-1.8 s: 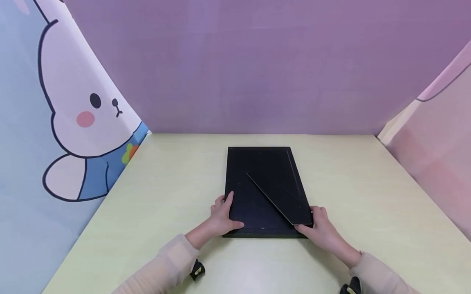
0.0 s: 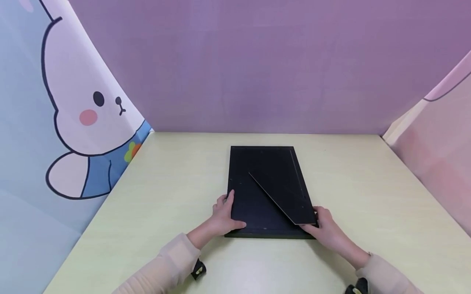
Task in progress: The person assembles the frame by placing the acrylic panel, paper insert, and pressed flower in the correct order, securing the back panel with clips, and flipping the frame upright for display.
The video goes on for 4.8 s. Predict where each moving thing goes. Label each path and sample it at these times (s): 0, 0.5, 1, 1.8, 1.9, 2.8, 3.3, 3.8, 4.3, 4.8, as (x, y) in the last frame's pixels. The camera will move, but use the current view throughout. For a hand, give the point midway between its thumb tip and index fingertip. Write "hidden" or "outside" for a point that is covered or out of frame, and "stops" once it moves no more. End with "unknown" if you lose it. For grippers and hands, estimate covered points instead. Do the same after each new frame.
right hand: (305, 217) (312, 214) (309, 203) (306, 204) (306, 204) (303, 201) (302, 203) (303, 192) (298, 169) (294, 157)

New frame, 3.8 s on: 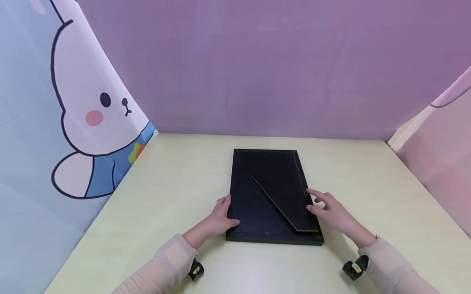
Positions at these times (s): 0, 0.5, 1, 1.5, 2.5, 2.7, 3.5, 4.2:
right hand: (306, 198) (301, 174) (298, 162) (291, 157) (286, 156) (286, 156) (287, 159) (288, 163)

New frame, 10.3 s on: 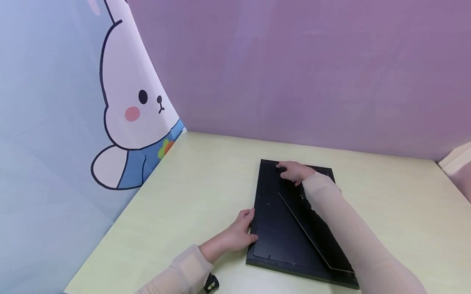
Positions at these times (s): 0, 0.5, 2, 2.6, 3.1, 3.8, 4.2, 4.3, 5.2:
right hand: (277, 170) (278, 171) (291, 168) (301, 172) (314, 183) (327, 203) (331, 215) (333, 216) (342, 229)

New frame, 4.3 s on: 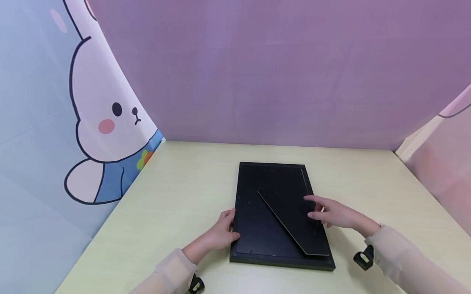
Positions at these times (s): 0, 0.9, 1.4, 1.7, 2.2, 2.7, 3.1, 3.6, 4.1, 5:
black picture frame with kickstand: (277, 212) (277, 211) (278, 212) (278, 211) (278, 195) (280, 181) (281, 174) (282, 168) (281, 162) (280, 157)
left hand: (236, 221) (235, 221) (238, 221) (237, 220) (235, 206) (235, 194) (236, 187) (237, 181) (236, 179) (235, 176)
right hand: (305, 207) (314, 218) (315, 218) (316, 219) (317, 205) (320, 198) (321, 191) (320, 188) (318, 182) (311, 198)

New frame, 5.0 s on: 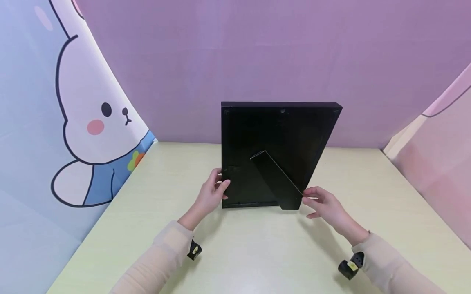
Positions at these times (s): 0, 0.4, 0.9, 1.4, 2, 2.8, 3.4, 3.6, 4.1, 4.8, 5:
right hand: (302, 196) (300, 205) (299, 216) (299, 224) (299, 228) (302, 237) (303, 237) (304, 234) (309, 213) (339, 161) (343, 154)

